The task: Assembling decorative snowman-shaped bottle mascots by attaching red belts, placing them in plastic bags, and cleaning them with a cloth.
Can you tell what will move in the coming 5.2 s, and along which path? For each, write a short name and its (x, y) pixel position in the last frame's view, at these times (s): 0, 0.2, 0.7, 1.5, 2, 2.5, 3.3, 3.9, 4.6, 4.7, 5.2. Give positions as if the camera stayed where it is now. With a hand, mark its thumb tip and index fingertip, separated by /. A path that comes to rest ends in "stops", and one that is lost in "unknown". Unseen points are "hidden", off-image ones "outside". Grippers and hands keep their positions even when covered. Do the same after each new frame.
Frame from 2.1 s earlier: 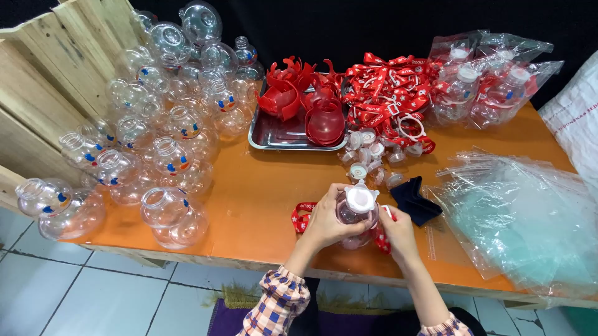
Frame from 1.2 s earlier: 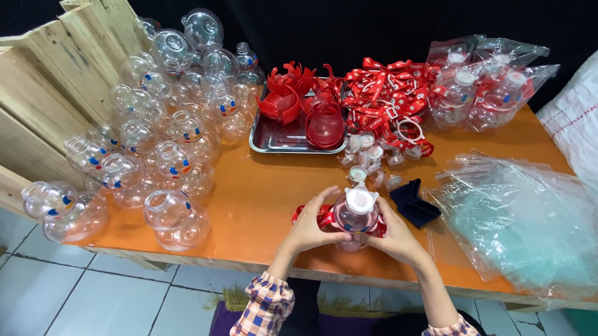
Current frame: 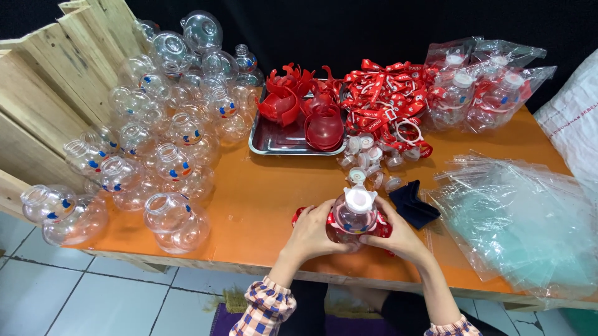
clear snowman bottle with white crown cap and red strap: (354, 219) (340, 209) (303, 170) stops
clear plastic bag: hidden hidden hidden (503, 181) (372, 194) (352, 211) (329, 239) (335, 238) (324, 237) stops
left hand: (360, 251)/(344, 201) (347, 238)/(332, 191) (310, 192)/(286, 156) (305, 195)/(281, 168) (336, 231)/(332, 205) (321, 220)/(326, 217) (301, 214)/(300, 199) (332, 271)/(327, 235) (338, 251)/(319, 216) (338, 251)/(319, 216) (362, 240)/(349, 213)
right hand: (357, 243)/(366, 196) (385, 216)/(392, 190) (446, 196)/(463, 193) (456, 212)/(467, 194) (369, 241)/(365, 223) (398, 222)/(397, 211) (366, 240)/(365, 229) (395, 226)/(393, 216) (364, 244)/(364, 218) (366, 243)/(365, 217) (369, 242)/(373, 227)

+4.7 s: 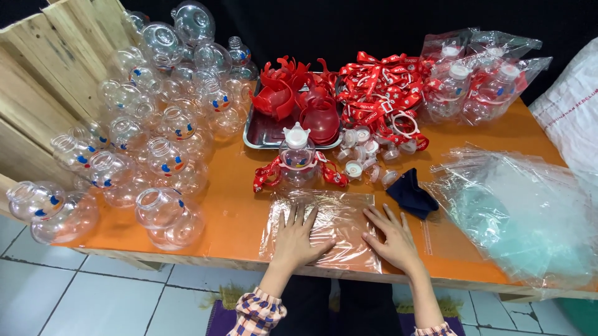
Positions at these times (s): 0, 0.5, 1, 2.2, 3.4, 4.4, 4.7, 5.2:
left hand: (336, 245)/(317, 210) (359, 233)/(346, 207) (361, 232)/(346, 206) (360, 231)/(346, 208) (360, 231)/(343, 207) (359, 232)/(343, 207) (358, 232)/(342, 207) (356, 225)/(334, 197)
right hand: (363, 236)/(362, 210) (366, 235)/(370, 220) (363, 229)/(378, 229) (368, 212)/(373, 214) (370, 240)/(371, 227) (394, 237)/(390, 237) (403, 235)/(397, 232) (377, 235)/(381, 217)

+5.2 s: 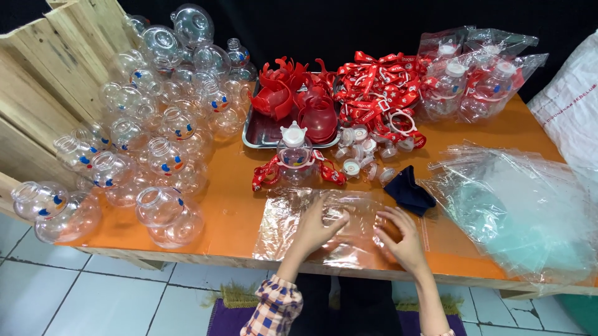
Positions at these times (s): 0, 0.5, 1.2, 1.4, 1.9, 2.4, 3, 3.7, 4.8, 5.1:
clear snowman bottle with white crown cap and red strap: (295, 159) (295, 159) (296, 160) (296, 159) (304, 157) (334, 182) (337, 196) (313, 192) stops
clear plastic bag: (320, 227) (306, 225) (301, 223) stops
left hand: (352, 222)/(330, 194) (318, 234)/(301, 211) (317, 180)/(274, 167) (320, 179)/(268, 169) (320, 180)/(275, 163) (343, 212)/(306, 176) (344, 231)/(316, 189) (317, 225)/(300, 192) (325, 221)/(300, 193) (322, 221)/(298, 192)
right hand: (374, 232)/(377, 214) (363, 237)/(372, 213) (363, 238)/(370, 216) (365, 235)/(371, 215) (361, 241)/(371, 205) (356, 248)/(360, 220) (364, 241)/(368, 210) (379, 204)/(372, 208) (411, 210)/(409, 195) (418, 211)/(410, 189)

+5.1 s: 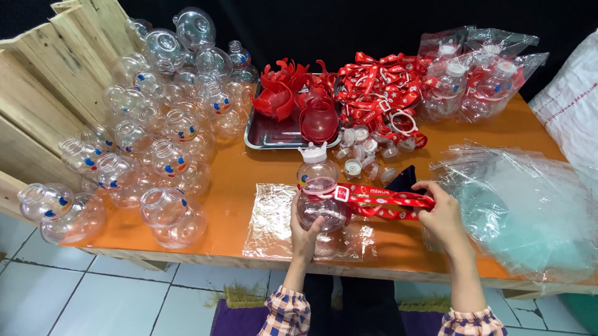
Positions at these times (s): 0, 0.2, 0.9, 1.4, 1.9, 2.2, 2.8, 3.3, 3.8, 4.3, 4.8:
left hand: (324, 221)/(301, 193) (312, 219)/(297, 193) (302, 225)/(297, 198) (319, 216)/(291, 195) (310, 217)/(290, 195) (304, 219)/(296, 196) (325, 208)/(303, 193) stops
right hand: (420, 211)/(412, 190) (442, 198)/(441, 183) (420, 231)/(414, 209) (449, 206)/(439, 197) (441, 207)/(434, 198) (449, 207)/(440, 203) (421, 205)/(428, 219) (430, 211)/(434, 210) (404, 200)/(412, 185) (410, 201)/(410, 203) (399, 207)/(386, 200)

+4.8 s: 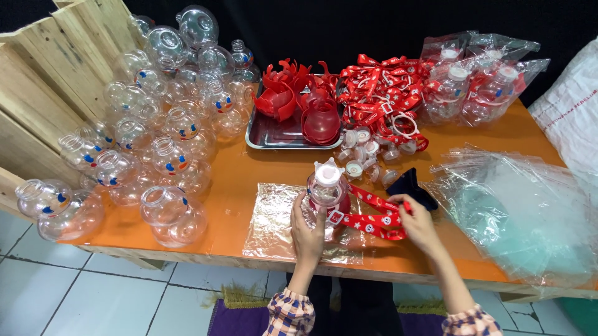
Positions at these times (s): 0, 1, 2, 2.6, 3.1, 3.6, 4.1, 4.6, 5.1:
clear snowman bottle with white crown cap and red strap: (327, 199) (326, 198) (328, 199) (330, 199) (330, 198) (339, 201) (352, 206) (355, 208) (380, 195)
left hand: (326, 208)/(305, 193) (325, 207)/(306, 193) (326, 209)/(308, 193) (325, 208)/(307, 193) (328, 208)/(309, 192) (354, 240)/(321, 195) (356, 246)/(334, 202) (359, 246)/(339, 204) (329, 229)/(314, 205)
right hand: (399, 209)/(386, 201) (385, 208)/(379, 211) (368, 204)/(356, 194) (350, 241)/(356, 182) (363, 198)/(357, 202) (365, 189)/(357, 182) (388, 159)/(360, 173) (350, 187)/(371, 168) (420, 187)/(419, 181)

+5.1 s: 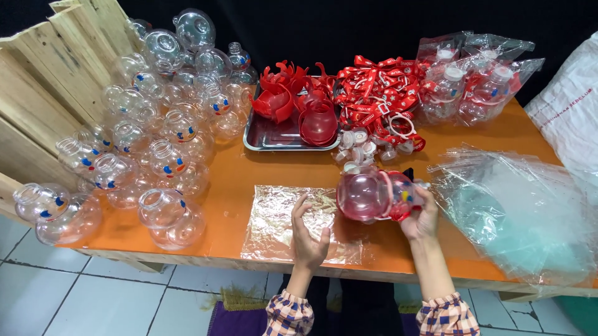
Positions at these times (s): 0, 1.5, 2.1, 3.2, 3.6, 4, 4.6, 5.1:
clear snowman bottle with white crown cap and red strap: (378, 195) (387, 203) (380, 206) (376, 208) stops
clear plastic bag: (303, 225) (300, 216) (300, 205) (301, 202) (301, 201) (303, 200) (304, 200) (301, 193)
left hand: (328, 229)/(312, 206) (333, 210)/(335, 206) (339, 206)/(342, 201) (348, 215)/(348, 188) (352, 232)/(351, 182) (354, 236)/(356, 183) (364, 238)/(366, 188) (341, 241)/(363, 190)
right hand: (418, 187)/(417, 181) (425, 199)/(420, 194) (418, 198)/(414, 191) (413, 201)/(413, 191) (411, 202)/(412, 192) (412, 204)/(413, 193) (410, 203)/(411, 194) (414, 200)/(406, 195)

